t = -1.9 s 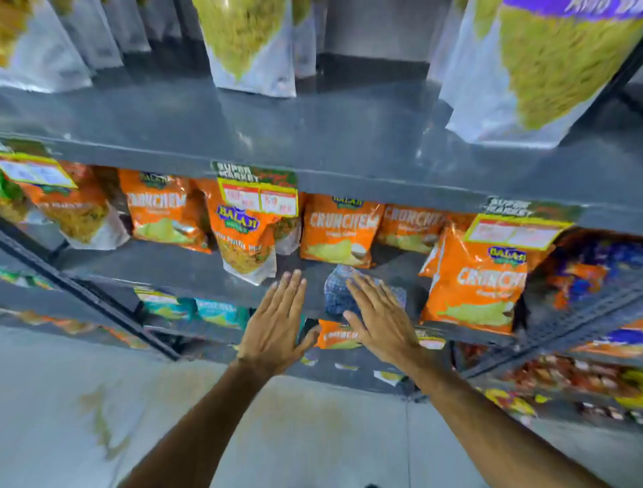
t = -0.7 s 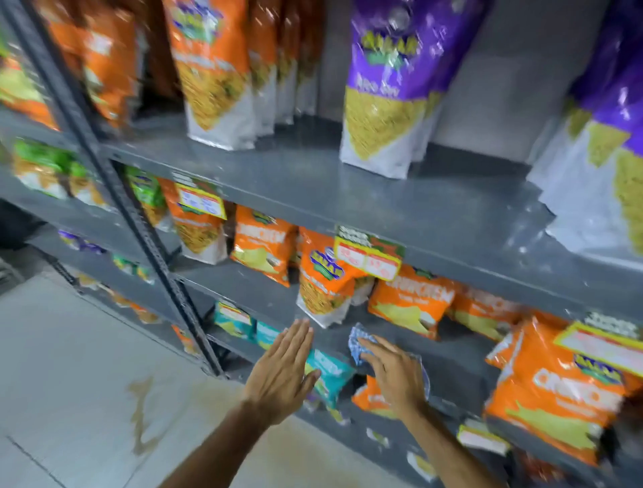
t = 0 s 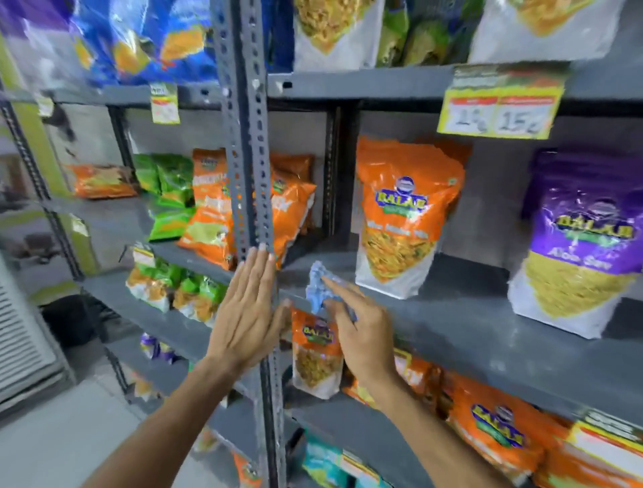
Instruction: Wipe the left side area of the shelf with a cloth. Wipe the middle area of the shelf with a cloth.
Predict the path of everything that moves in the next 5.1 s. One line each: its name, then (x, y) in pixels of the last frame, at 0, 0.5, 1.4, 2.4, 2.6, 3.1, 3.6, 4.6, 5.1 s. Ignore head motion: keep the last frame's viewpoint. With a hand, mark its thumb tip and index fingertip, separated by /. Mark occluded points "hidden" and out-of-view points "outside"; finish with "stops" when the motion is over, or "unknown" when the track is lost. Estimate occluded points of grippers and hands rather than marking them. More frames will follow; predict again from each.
blue checkered cloth: (320, 288) (323, 204) (323, 268) (345, 257) (324, 269) (362, 303) (457, 289) (469, 303) (483, 287)
left hand: (285, 296)/(267, 255) (281, 216)/(262, 180) (278, 216)/(262, 183) (279, 217)/(263, 183) (277, 217)/(261, 182) (324, 276)/(327, 246) (339, 288)/(332, 266) stops
right hand: (328, 303)/(323, 278) (319, 201)/(322, 206) (300, 273)/(294, 272) (303, 246)/(304, 250) (289, 269)/(287, 270) (344, 303)/(338, 292) (460, 272)/(454, 257) (445, 282)/(436, 274) (469, 258)/(462, 249)

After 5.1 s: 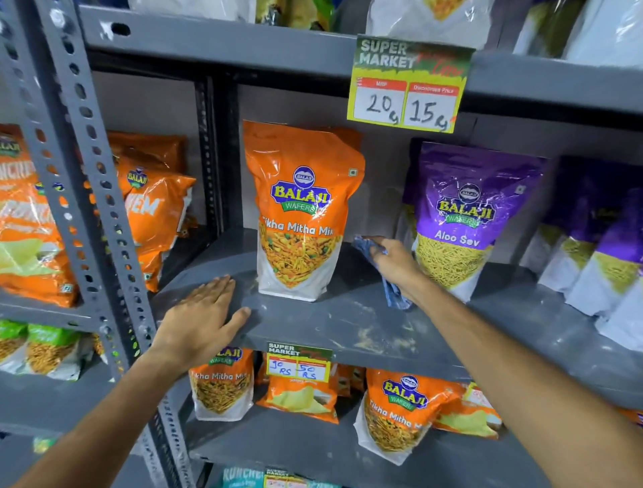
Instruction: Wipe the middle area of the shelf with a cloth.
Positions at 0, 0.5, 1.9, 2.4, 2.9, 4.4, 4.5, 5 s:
blue checkered cloth: (386, 274) (389, 254) (362, 314) (357, 323) (328, 333) (516, 342) (546, 317) (486, 270)
left hand: (246, 307)/(229, 278) (246, 304)/(232, 276) (245, 305)/(228, 277) (247, 305)/(228, 277) (244, 310)/(232, 276) (434, 362)/(391, 289) (460, 360)/(410, 287) (472, 368)/(419, 297)
right hand: (371, 248)/(363, 239) (337, 230)/(339, 237) (355, 314)/(341, 297) (342, 322)/(336, 304) (315, 338)/(307, 314) (511, 311)/(499, 299) (549, 281)/(533, 277) (475, 259)/(468, 261)

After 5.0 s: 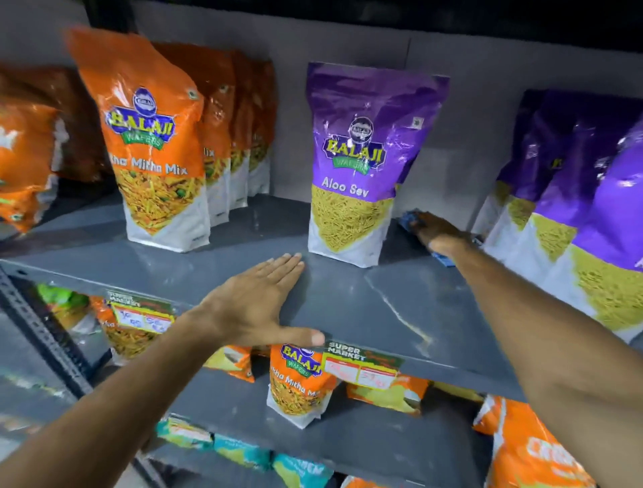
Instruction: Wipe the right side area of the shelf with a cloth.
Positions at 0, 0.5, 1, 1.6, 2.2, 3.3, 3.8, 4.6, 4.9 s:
blue checkered cloth: (424, 235) (427, 257) (408, 288) (399, 285) (444, 279) (390, 329) (419, 291) (451, 270) (439, 238)
right hand: (410, 222)/(407, 224) (421, 250)/(413, 242) (397, 272)/(374, 267) (380, 271)/(370, 259) (436, 265)/(424, 252) (383, 320)/(364, 306) (405, 277)/(398, 258) (433, 259)/(446, 247) (424, 232)/(436, 227)

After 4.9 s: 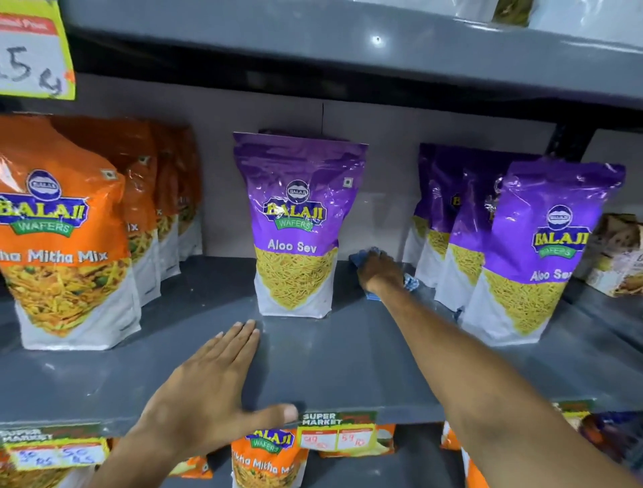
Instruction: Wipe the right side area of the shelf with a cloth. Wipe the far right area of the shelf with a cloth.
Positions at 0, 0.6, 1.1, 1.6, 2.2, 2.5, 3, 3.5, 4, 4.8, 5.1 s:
blue checkered cloth: (378, 272) (390, 291) (376, 365) (521, 411) (589, 340) (528, 290) (522, 291) (564, 331) (634, 383) (532, 289) (533, 287)
left hand: (291, 412)/(259, 316) (291, 408)/(258, 317) (347, 433)/(323, 347) (527, 459)/(435, 351) (540, 409)/(449, 327) (551, 408)/(457, 324) (545, 407)/(458, 324) (546, 408)/(453, 330) (557, 420)/(456, 334) (540, 407)/(454, 325) (533, 407)/(453, 327)
right hand: (364, 268)/(373, 261) (375, 288)/(389, 275) (348, 361)/(344, 336) (498, 398)/(478, 370) (597, 311)/(585, 306) (522, 271)/(510, 270) (496, 269)/(484, 266) (549, 321)/(532, 309) (623, 353)/(597, 331) (494, 273)/(484, 268) (495, 263)/(486, 267)

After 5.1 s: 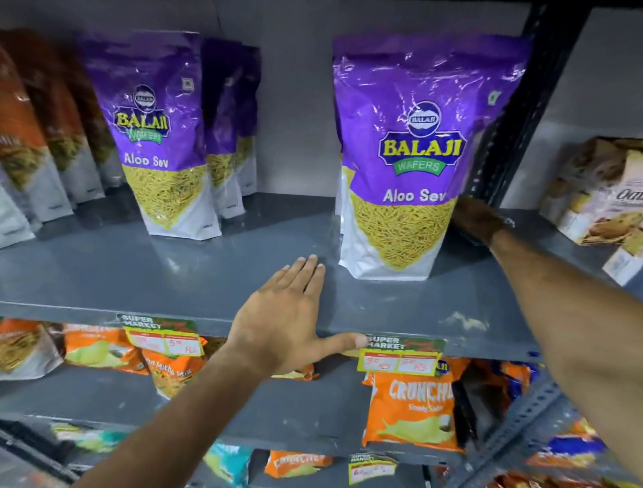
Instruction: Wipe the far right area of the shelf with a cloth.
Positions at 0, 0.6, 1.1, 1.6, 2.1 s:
blue checkered cloth: (476, 229) (487, 285) (431, 349) (242, 326) (260, 419)
left hand: (362, 340)/(321, 256) (364, 339)/(320, 259) (307, 348)/(289, 263) (196, 369)/(176, 285) (223, 475)/(207, 397)
right hand: (433, 199)/(430, 205) (472, 267)/(460, 250) (412, 327)/(399, 293) (217, 310)/(204, 282) (259, 430)/(228, 410)

